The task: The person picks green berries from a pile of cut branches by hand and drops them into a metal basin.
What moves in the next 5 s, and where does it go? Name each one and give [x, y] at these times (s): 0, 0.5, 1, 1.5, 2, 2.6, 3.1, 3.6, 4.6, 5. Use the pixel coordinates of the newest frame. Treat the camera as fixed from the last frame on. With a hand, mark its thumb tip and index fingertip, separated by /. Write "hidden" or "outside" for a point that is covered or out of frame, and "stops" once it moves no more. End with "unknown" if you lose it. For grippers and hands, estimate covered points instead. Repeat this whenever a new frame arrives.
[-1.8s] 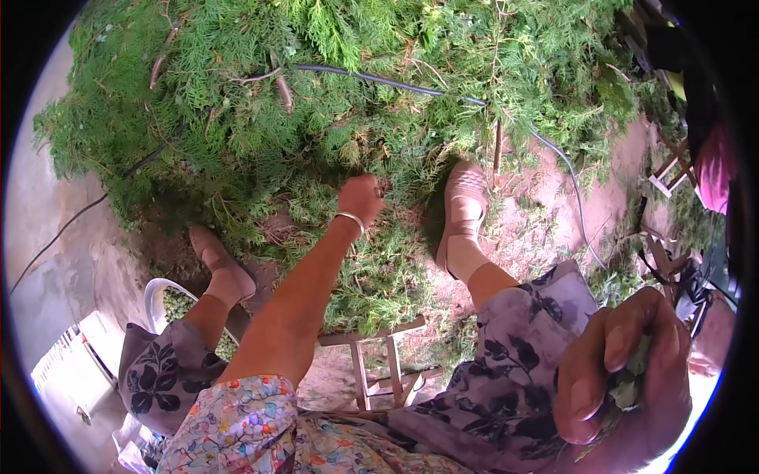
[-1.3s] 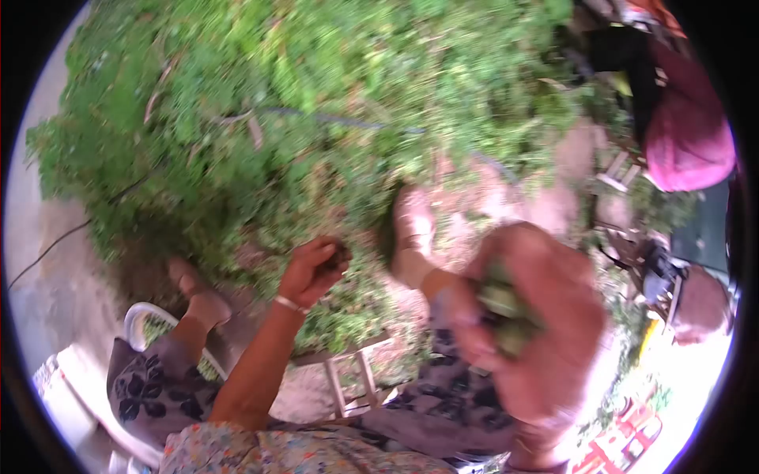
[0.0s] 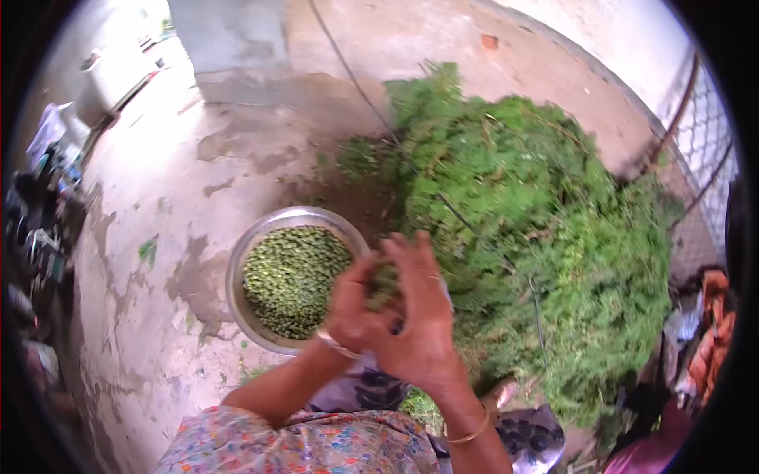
clump of loose green leaf scraps: [405, 391] [405, 391] [405, 391] [405, 391] [431, 374] [463, 386] [463, 386] [463, 386] [463, 386] [448, 389]
left hand: [377, 255]/[398, 252] [310, 267]/[308, 247] [335, 256]/[330, 225] [475, 354]/[477, 336] [438, 397]/[444, 379] [461, 385]/[476, 379] [482, 374]/[487, 373] [474, 375]/[485, 376] [466, 362]/[482, 351] [437, 385]/[454, 377]
right hand: [359, 311]/[400, 248] [343, 266]/[353, 230] [487, 311]/[471, 305] [513, 435]/[507, 437] [439, 410]/[421, 417] [437, 412]/[421, 418] [436, 414]/[423, 420] [441, 411]/[429, 416] [436, 413]/[424, 417] [434, 412]/[424, 416]

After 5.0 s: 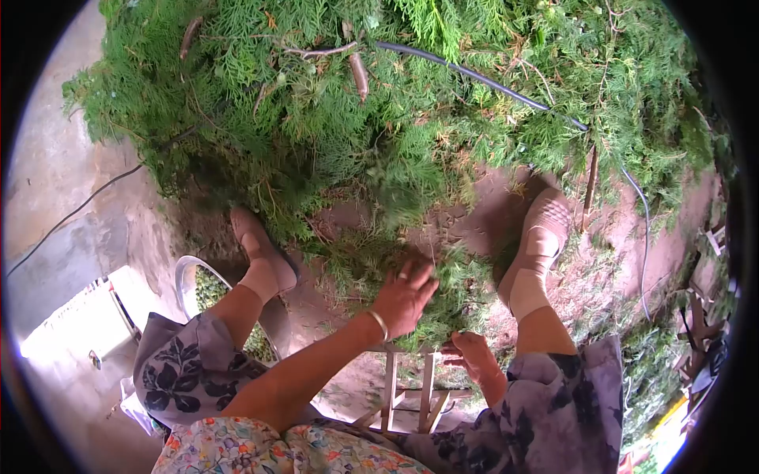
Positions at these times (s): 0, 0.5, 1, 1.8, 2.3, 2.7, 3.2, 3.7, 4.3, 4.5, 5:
clump of loose green leaf scraps: [436, 306] [426, 313] [465, 288] [475, 276] [475, 276] [463, 267] [473, 269] [488, 286] [589, 436] [603, 464] hidden
left hand: [420, 306]/[437, 273] [449, 266]/[466, 234] [441, 324]/[439, 293] [328, 315]/[321, 308] [369, 326]/[368, 330] [424, 300]/[410, 278] [428, 279]/[436, 241] [470, 308]/[487, 282] [389, 297]/[386, 278] [367, 296]/[364, 284] [414, 332]/[418, 322]
right hand: [453, 334]/[449, 340] [450, 330]/[444, 341] [446, 309]/[437, 298] [484, 371]/[497, 355] [472, 339]/[492, 321] [468, 318]/[497, 291] [469, 313]/[497, 296] [472, 302]/[488, 285] [560, 406]/[576, 398] outside outside

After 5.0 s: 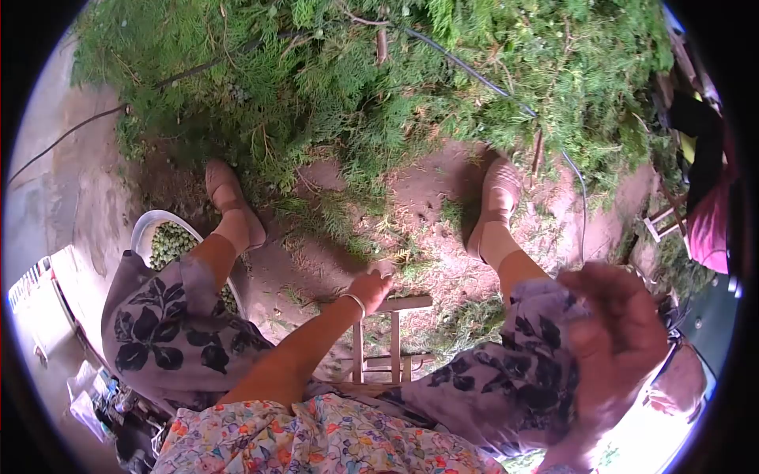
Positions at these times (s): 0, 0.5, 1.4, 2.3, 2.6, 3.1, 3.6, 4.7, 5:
left hand: [382, 289]/[385, 280] [378, 271]/[376, 266] [151, 311]/[148, 297] [82, 280]/[80, 255] [189, 159]/[181, 146] [247, 152]/[224, 163] [343, 169]/[322, 163] [344, 181]/[327, 176] [337, 126]/[318, 133]
right hand: [581, 332]/[602, 273] [597, 309]/[611, 266] [509, 286]/[546, 237] [450, 325]/[495, 267] [448, 333]/[479, 282] [445, 303]/[435, 229] [466, 314]/[466, 244] [496, 323]/[526, 264] [483, 316]/[525, 282]

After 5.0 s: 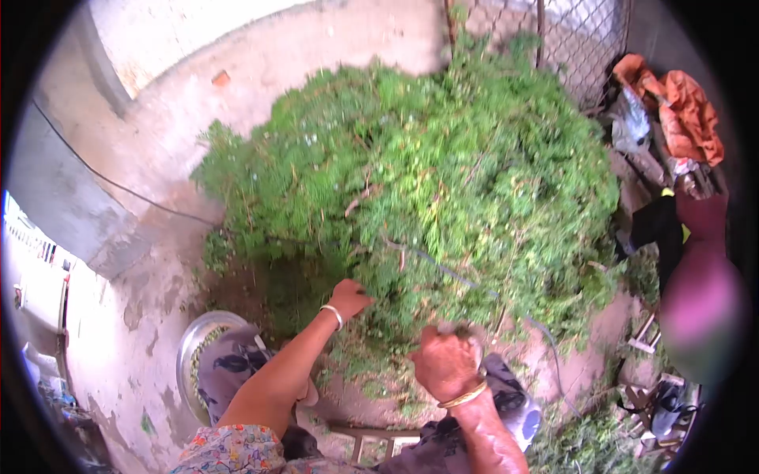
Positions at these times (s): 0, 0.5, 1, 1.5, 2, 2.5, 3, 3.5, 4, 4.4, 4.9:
large leafy cypress branch: [421, 196] [421, 196] [421, 196] [423, 197] [369, 210] [349, 233] [376, 236] [376, 236] [376, 236] hidden hidden
leafy cypress branch: hidden hidden hidden hidden hidden hidden [358, 302] [386, 311] [327, 191] [348, 198] [382, 223]
left hand: [373, 299]/[363, 302] [373, 230]/[362, 221] [439, 196]/[435, 164] [417, 195]/[425, 185] [352, 304]/[352, 290] [343, 282]/[336, 283] [346, 280]/[337, 266] [389, 322]/[385, 310] [319, 224]/[320, 231] [335, 269]/[338, 273] [385, 341]/[381, 332]
right hand: [418, 352]/[434, 341] [331, 340]/[354, 326] [373, 318]/[376, 318] [379, 325]/[381, 324] [377, 343]/[379, 335] [380, 344]/[381, 329] [364, 352]/[367, 338] [379, 348]/[379, 340] [395, 308]/[407, 298] [368, 258]/[376, 252] [382, 244]/[378, 252]

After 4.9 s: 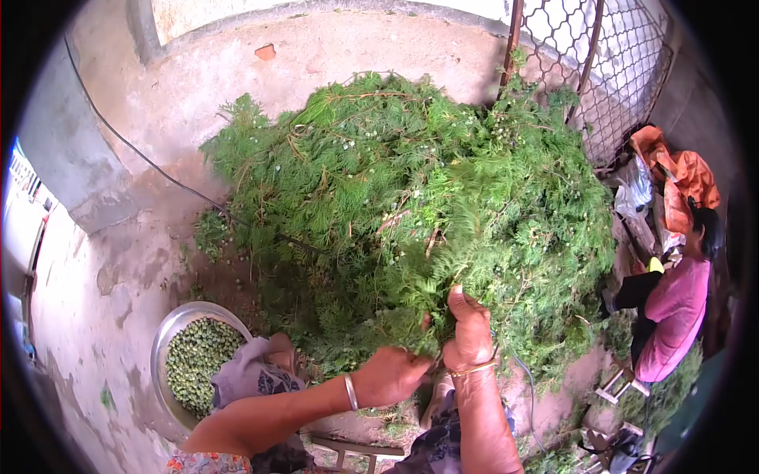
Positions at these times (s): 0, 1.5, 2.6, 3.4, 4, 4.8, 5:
leafy cypress branch: [451, 267] [404, 277] [470, 281] [517, 271] hidden hidden hidden
small cypress sprig: hidden hidden hidden [356, 249] [400, 272] [391, 301] [385, 324]
left hand: [425, 375]/[422, 368] [383, 308]/[387, 303] [338, 261]/[350, 263] [374, 310]/[377, 299] [405, 325]/[410, 324] [368, 292]/[372, 291] [373, 294]/[383, 299]
right hand: [448, 288]/[441, 294] [453, 293]/[426, 296] [506, 300]/[479, 294] [538, 289]/[518, 278] [412, 304]/[411, 307] [415, 305]/[413, 321] [407, 317]/[411, 332]

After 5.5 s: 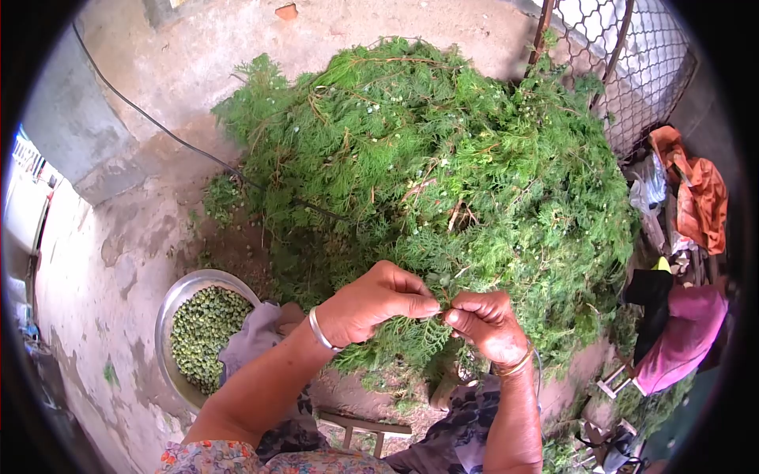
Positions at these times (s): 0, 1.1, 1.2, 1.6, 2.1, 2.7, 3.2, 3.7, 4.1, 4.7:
small cypress sprig: [421, 326] [423, 323] [423, 323] [422, 322] [426, 325] [420, 334] [445, 309] [503, 234] [490, 235] [481, 264]
small handful of green berries: hidden hidden hidden hidden [400, 302] [391, 281] [384, 263] hidden hidden hidden
left hand: [437, 308]/[439, 308] [433, 301]/[439, 305] [435, 302]/[438, 303] [407, 256]/[404, 261] [421, 267]/[427, 284] [431, 304]/[431, 298] [384, 239]/[395, 247] [443, 319]/[438, 313] [459, 339]/[460, 329] [407, 258]/[404, 258]
right hand: [445, 316]/[449, 326] [450, 316]/[456, 320] [449, 319]/[457, 323] [448, 324]/[455, 328] [451, 325]/[462, 329] [445, 326]/[443, 329] [478, 299]/[472, 307] [520, 262]/[516, 264] [506, 258]/[500, 261] [465, 282]/[457, 275]

